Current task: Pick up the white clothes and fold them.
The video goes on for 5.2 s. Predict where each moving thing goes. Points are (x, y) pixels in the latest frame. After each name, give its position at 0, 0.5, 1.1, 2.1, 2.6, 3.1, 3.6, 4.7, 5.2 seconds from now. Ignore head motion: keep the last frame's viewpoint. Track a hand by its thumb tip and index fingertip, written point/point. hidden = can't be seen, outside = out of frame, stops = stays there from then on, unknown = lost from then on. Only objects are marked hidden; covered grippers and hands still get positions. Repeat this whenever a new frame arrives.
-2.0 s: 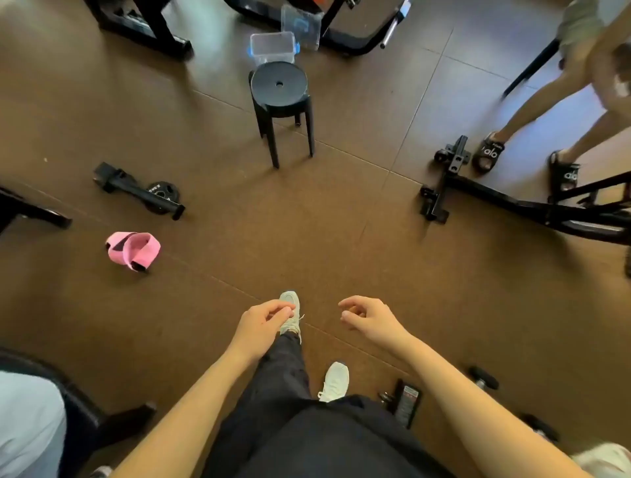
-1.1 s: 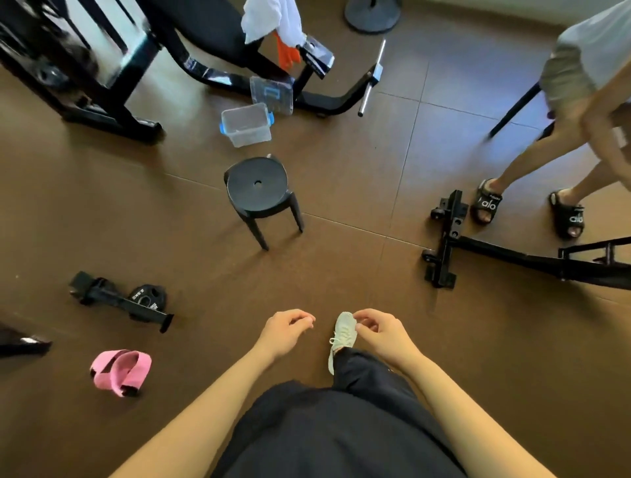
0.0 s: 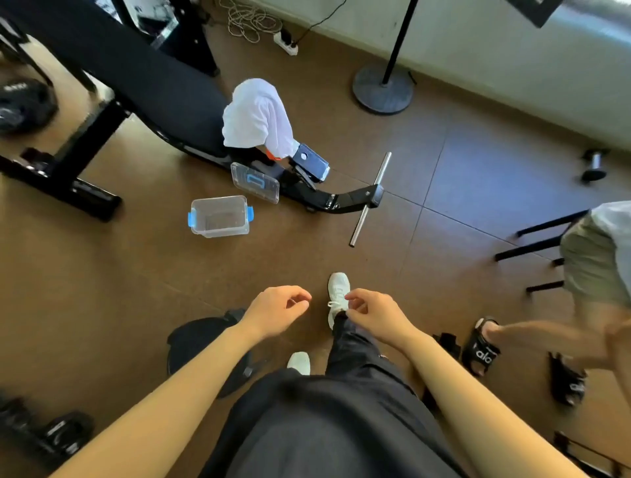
white tank top: (258, 118) (258, 118) (258, 118) (247, 93) (207, 87) (168, 146) (214, 152) (225, 213) (215, 227)
left hand: (305, 301)/(309, 297) (278, 175)/(282, 175) (219, 92)/(222, 96) (214, 52)/(213, 53) (147, 52)/(149, 57) (119, 115)/(113, 125) (140, 121)/(130, 119) (189, 193)/(188, 194) (194, 202)/(196, 199)
right hand: (348, 313)/(344, 301) (321, 167)/(316, 164) (264, 84)/(262, 83) (244, 61)/(245, 57) (157, 41)/(156, 42) (125, 66)/(117, 62) (231, 112)/(231, 111) (242, 206)/(242, 204) (193, 204)/(194, 206)

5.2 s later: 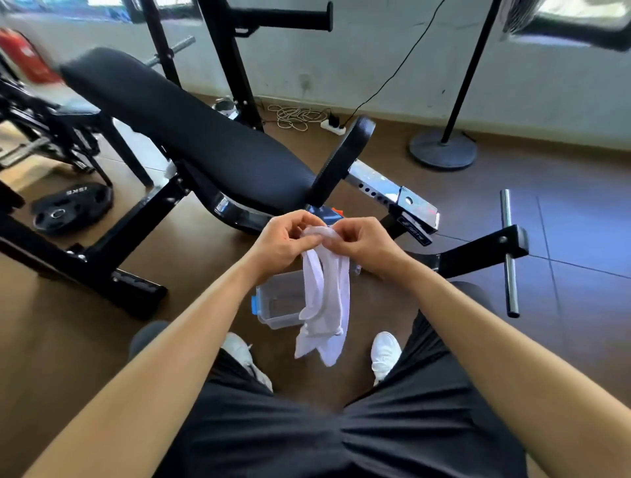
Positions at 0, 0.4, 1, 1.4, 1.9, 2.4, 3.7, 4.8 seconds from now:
white tank top: (325, 294) (298, 304) (295, 266) (307, 265) (315, 256) (313, 252) (342, 278) (337, 266)
left hand: (323, 236)/(326, 232) (302, 217)/(307, 221) (255, 195)/(262, 194) (242, 207)/(242, 209) (235, 199)/(228, 204) (249, 184)/(247, 193) (331, 272)/(322, 237) (313, 215)/(312, 216)
right hand: (323, 240)/(324, 243) (338, 274)/(344, 268) (337, 274)/(346, 277) (371, 217)/(375, 218) (384, 185)/(397, 182) (389, 180)/(390, 187) (357, 232)/(356, 230) (369, 200)/(363, 195)

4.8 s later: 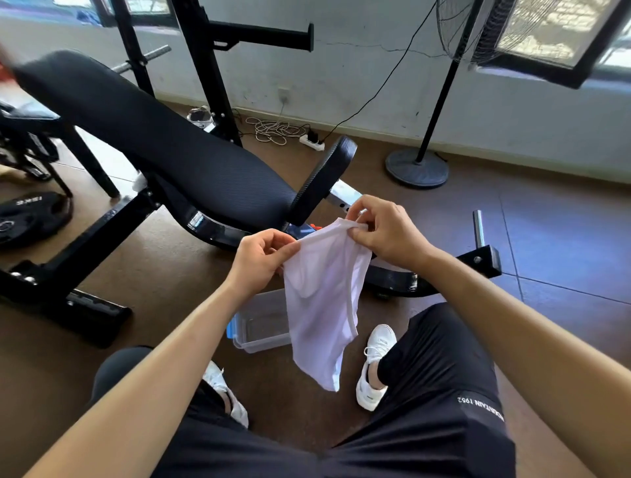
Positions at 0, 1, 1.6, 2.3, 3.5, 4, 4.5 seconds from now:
white tank top: (323, 298) (294, 305) (330, 291) (361, 278) (307, 337) (302, 364) (310, 331)
left hand: (298, 243)/(296, 244) (312, 224)/(315, 223) (331, 307)/(318, 276) (329, 311)/(326, 308) (293, 334)/(291, 302) (293, 341)/(295, 316) (284, 315)/(273, 289)
right hand: (357, 230)/(350, 224) (304, 243)/(303, 221) (341, 221)/(324, 204) (425, 194)/(415, 185) (324, 316)/(326, 289) (305, 347)/(302, 312) (306, 301)/(309, 300)

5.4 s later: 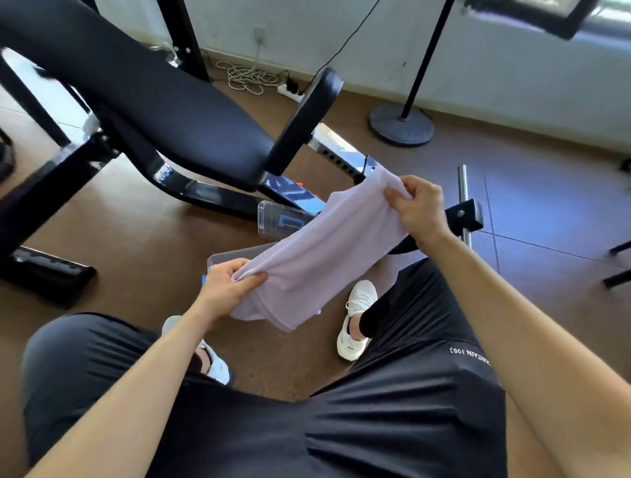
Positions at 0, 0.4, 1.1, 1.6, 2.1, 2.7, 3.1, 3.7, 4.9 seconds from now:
white tank top: (320, 251) (293, 274) (271, 266) (278, 292) (266, 291) (279, 280) (274, 296) (285, 279) (271, 283)
left hand: (265, 275)/(261, 280) (251, 264)/(251, 267) (277, 262)/(273, 267) (275, 289)/(283, 280) (261, 262)/(262, 260) (296, 300)/(286, 250) (295, 290)/(291, 258) (268, 276)/(266, 269) (266, 272)/(263, 267)
right hand: (388, 189)/(388, 195) (352, 226)/(352, 222) (273, 306)/(262, 284) (295, 309)/(288, 274) (291, 299)/(285, 287) (294, 280)/(299, 275) (294, 287)/(301, 233) (316, 262)/(316, 248) (290, 287)/(296, 258)

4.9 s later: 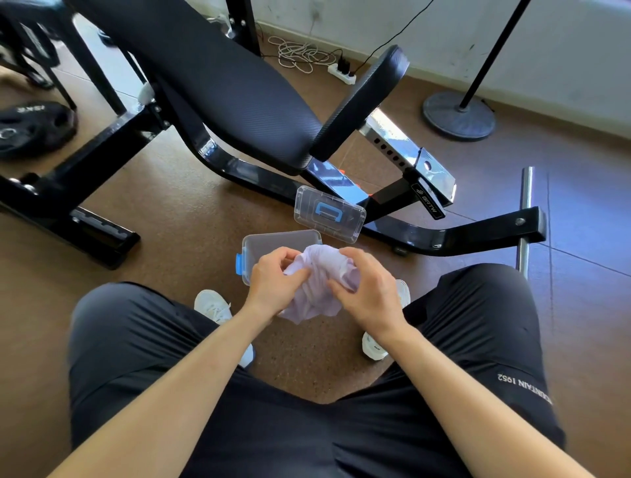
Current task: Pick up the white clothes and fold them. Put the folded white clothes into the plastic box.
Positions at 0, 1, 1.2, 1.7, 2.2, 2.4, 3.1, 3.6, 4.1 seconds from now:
white tank top: (317, 282) (311, 273) (310, 276) (285, 264) (270, 274) (270, 272) (275, 275) stops
left hand: (306, 264)/(303, 258) (297, 257)/(290, 243) (300, 262)/(291, 256) (279, 252)/(268, 254) (268, 269)/(261, 260) (281, 270)/(276, 263) (275, 217)/(280, 218) (312, 38)/(319, 36) (395, 49)/(382, 63)
right hand: (331, 283)/(340, 253) (313, 273)/(320, 246) (308, 269)/(312, 249) (286, 250)/(291, 240) (276, 273)/(277, 262) (285, 273)/(281, 260) (296, 228)/(296, 226) (360, 57)/(359, 54) (428, 77)/(429, 78)

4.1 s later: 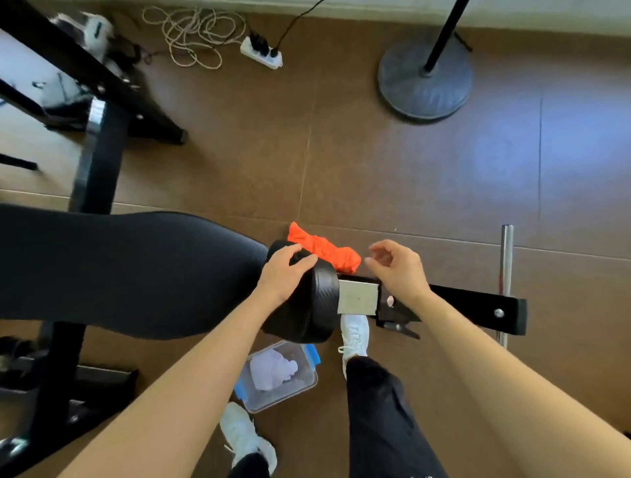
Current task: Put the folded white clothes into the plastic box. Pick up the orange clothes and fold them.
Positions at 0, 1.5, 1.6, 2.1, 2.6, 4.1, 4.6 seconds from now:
orange garment: (326, 249) (319, 240) (320, 238) (338, 203) (358, 200) outside outside
left hand: (315, 256)/(305, 247) (309, 247)/(306, 244) (308, 246)/(308, 243) (330, 227)/(326, 194) (333, 218)/(326, 218) outside outside
right hand: (367, 262)/(370, 253) (324, 246)/(328, 243) (325, 243)/(329, 244) (339, 217)/(334, 211) (381, 175)/(379, 178) outside outside

